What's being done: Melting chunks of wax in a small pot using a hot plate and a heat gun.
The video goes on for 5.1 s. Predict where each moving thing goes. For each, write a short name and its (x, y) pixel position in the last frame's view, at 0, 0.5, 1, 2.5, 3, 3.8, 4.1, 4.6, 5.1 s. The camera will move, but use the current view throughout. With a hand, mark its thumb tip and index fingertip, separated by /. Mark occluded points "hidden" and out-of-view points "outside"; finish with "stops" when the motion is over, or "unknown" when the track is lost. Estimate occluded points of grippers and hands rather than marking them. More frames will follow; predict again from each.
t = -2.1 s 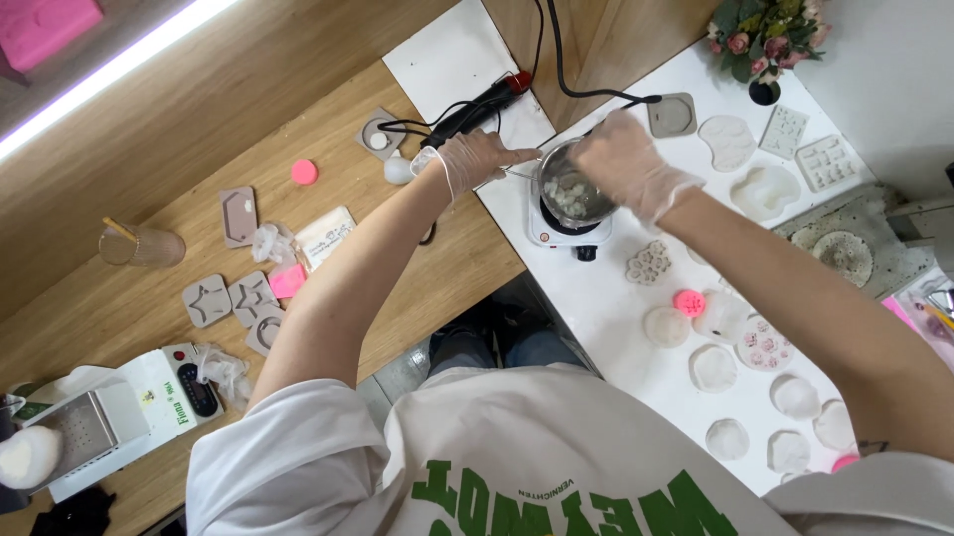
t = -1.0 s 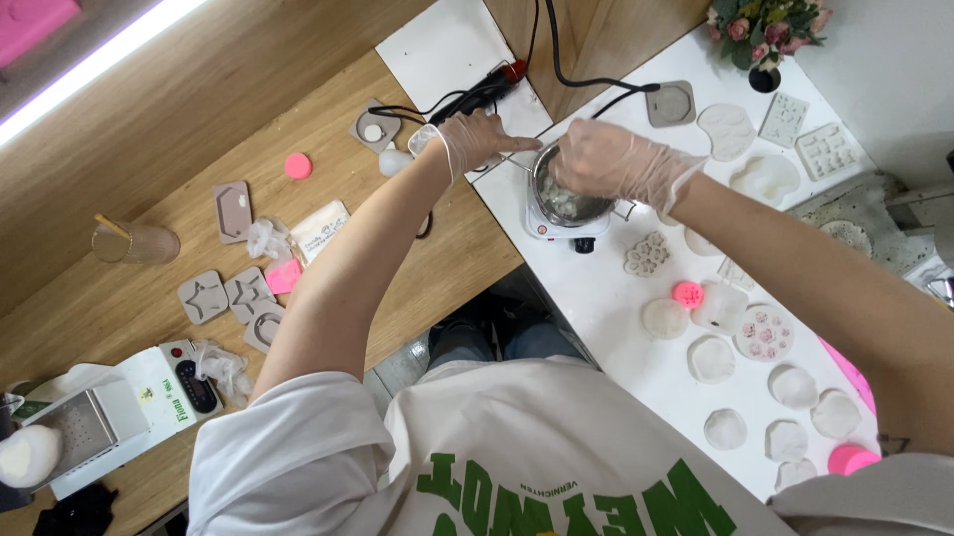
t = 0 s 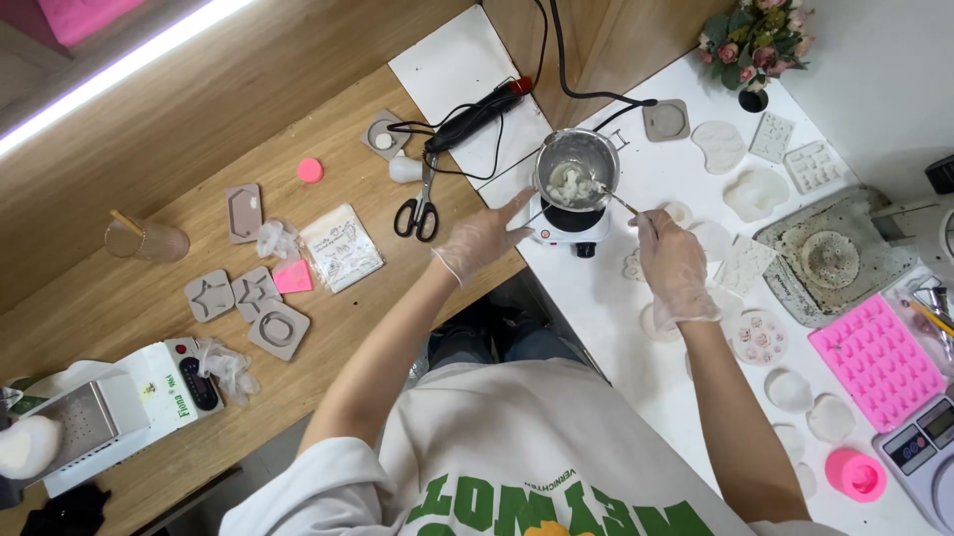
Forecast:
small steel melting pot with wire handle: (577, 170) (572, 184) (575, 183) (575, 186) (577, 188) (578, 187) (579, 187) stops
small gold stirring spoon: (614, 198) (615, 200) (610, 179) (598, 177) (598, 182) (599, 182) (605, 180) (600, 192) (611, 196)
left hand: (529, 233)/(532, 188) (556, 256)/(539, 217) (543, 253)/(537, 215) (517, 235)/(523, 203) stops
right hand: (638, 221)/(636, 226) (639, 220)/(636, 220) (618, 186)/(618, 182) (612, 162)/(601, 160) (608, 167)/(600, 174) (620, 172)/(605, 178) (630, 166)/(612, 173) (618, 172)/(600, 182) (636, 175)/(615, 187)

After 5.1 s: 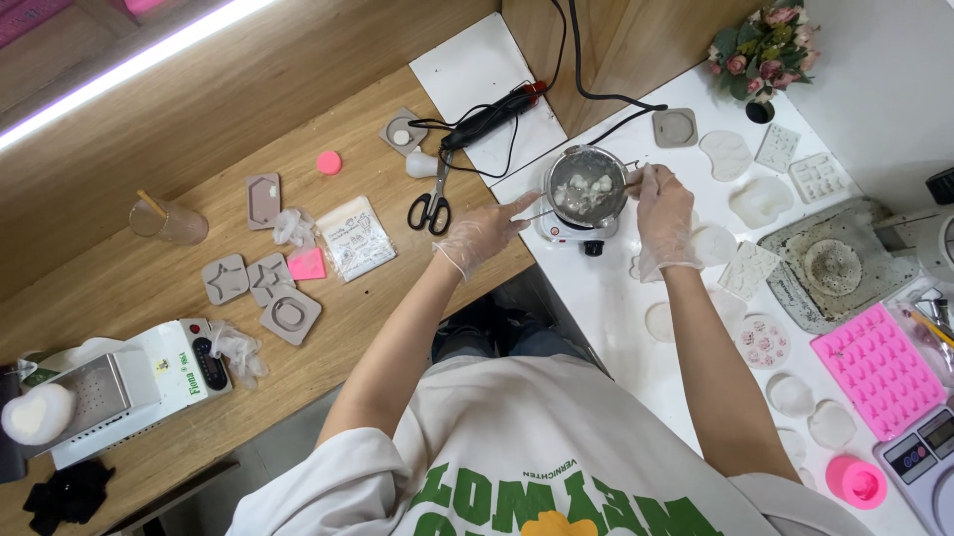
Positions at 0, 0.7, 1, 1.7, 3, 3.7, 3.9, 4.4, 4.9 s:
left hand: (525, 226)/(538, 194) (523, 226)/(537, 195) (523, 226)/(535, 193) (523, 224)/(536, 190) (503, 225)/(488, 170) (471, 270)/(456, 227) (469, 270)/(454, 229) (464, 267)/(451, 227) (519, 236)/(507, 175)
right hand: (644, 167)/(623, 179) (641, 170)/(623, 178) (660, 173)/(637, 174) (637, 177)/(623, 184) (623, 245)/(625, 248) (581, 244)/(597, 245) (586, 242)/(599, 242) (621, 232)/(630, 230) (653, 179)/(655, 179)

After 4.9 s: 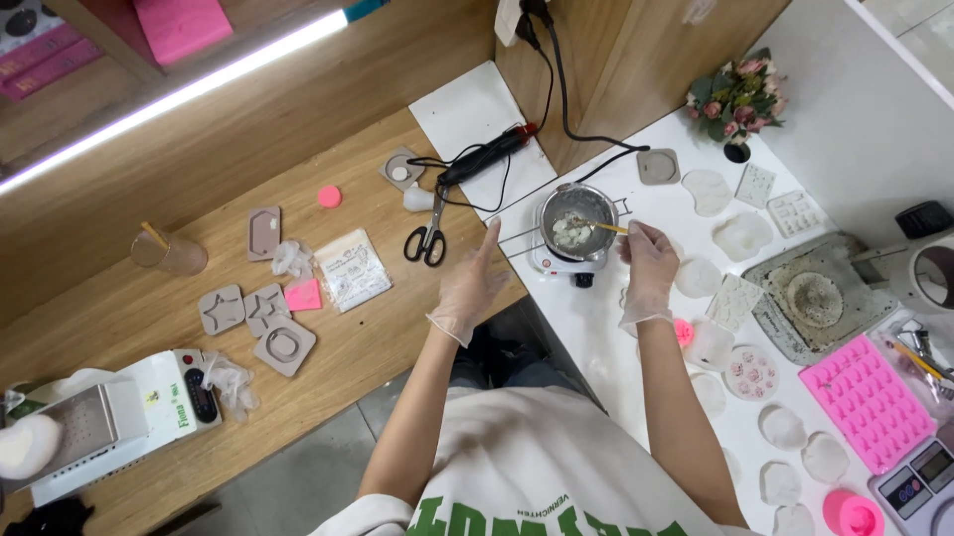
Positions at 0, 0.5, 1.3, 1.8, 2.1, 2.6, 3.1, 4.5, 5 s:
small gold stirring spoon: (605, 226) (602, 228) (581, 223) (580, 228) (598, 220) (580, 219) (588, 235) (585, 221) (584, 223)
left hand: (508, 278)/(497, 221) (506, 272)/(506, 237) stops
right hand: (633, 225)/(635, 224) (619, 218)/(612, 226) (592, 222)/(588, 235) (591, 224)/(590, 233) (612, 217)/(607, 222) (589, 216)/(587, 222) (604, 230)/(589, 238) (598, 216)/(590, 222) (595, 220)/(586, 229)

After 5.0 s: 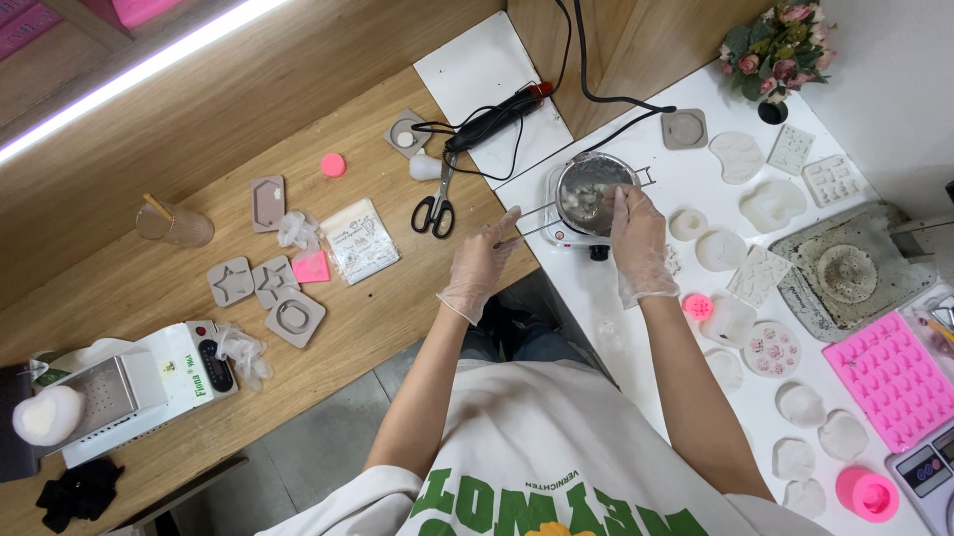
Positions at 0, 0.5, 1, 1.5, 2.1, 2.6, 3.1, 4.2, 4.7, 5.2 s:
small gold stirring spoon: (608, 194) (610, 209) (626, 198) (626, 196) (631, 201) (628, 210) (637, 217) (630, 215) stops
left hand: (522, 246)/(518, 211) (522, 246)/(519, 211) (521, 245)/(518, 210) (522, 245)/(518, 210) (521, 247)/(520, 211) (539, 234)/(548, 195) (541, 232)/(551, 202) (549, 230)/(561, 199) stops
right hand: (621, 190)/(610, 200) (622, 195)/(614, 207) (659, 184)/(645, 195) (643, 195)/(640, 204) (669, 204)/(651, 204) (657, 213)/(645, 208) (641, 233)/(646, 230) (642, 244)/(637, 246) (640, 245)/(633, 242) (634, 251)/(632, 241)

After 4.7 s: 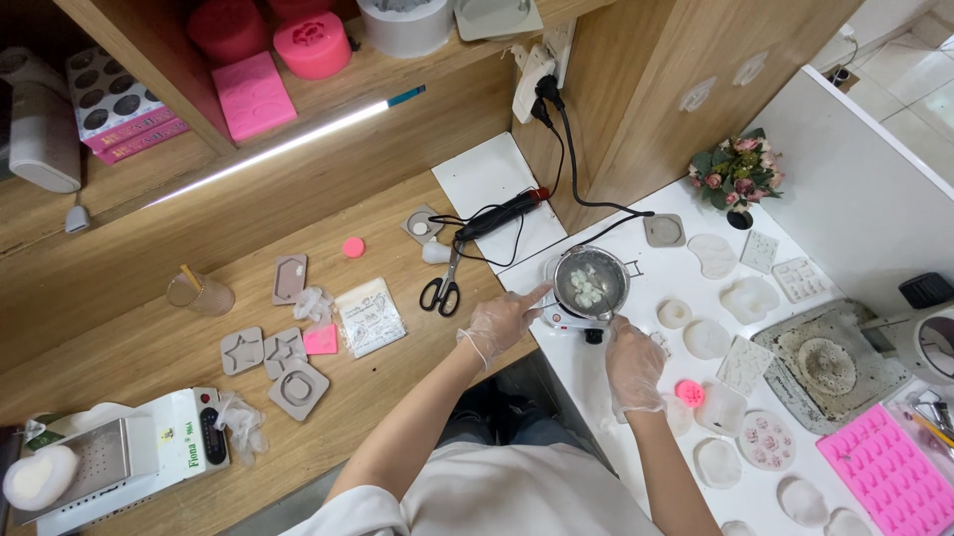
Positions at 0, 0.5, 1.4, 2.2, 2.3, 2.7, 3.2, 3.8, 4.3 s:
small gold stirring spoon: (607, 299) (606, 302) (624, 292) (601, 281) (596, 281) (598, 267) (580, 278) (588, 291) (586, 295)
right hand: (619, 332)/(613, 330) (614, 338)/(613, 330) (634, 314)/(636, 307) (608, 273)/(608, 278) (601, 272)/(605, 280) (600, 266)/(600, 266) (583, 277)/(583, 281) (594, 283)/(596, 290) (593, 283)/(592, 292)

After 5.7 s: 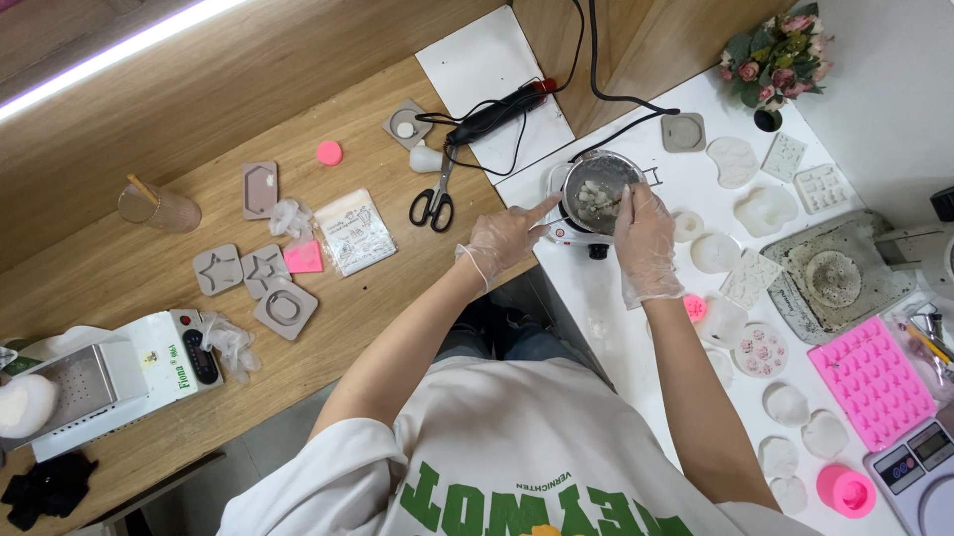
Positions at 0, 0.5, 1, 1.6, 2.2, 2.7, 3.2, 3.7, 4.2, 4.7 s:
small gold stirring spoon: (613, 205) (611, 201) (615, 197) (624, 184) (621, 198) (639, 205) (630, 214) (628, 213) (629, 213) (637, 198)
right hand: (625, 189)/(622, 204) (625, 179)/(623, 195) (632, 175)/(628, 188) (638, 169)/(635, 179) (631, 177)/(632, 193) (668, 192)/(655, 198) (651, 234)/(642, 222) (648, 236)/(638, 222) (651, 233)/(640, 221) (669, 197)/(668, 200)

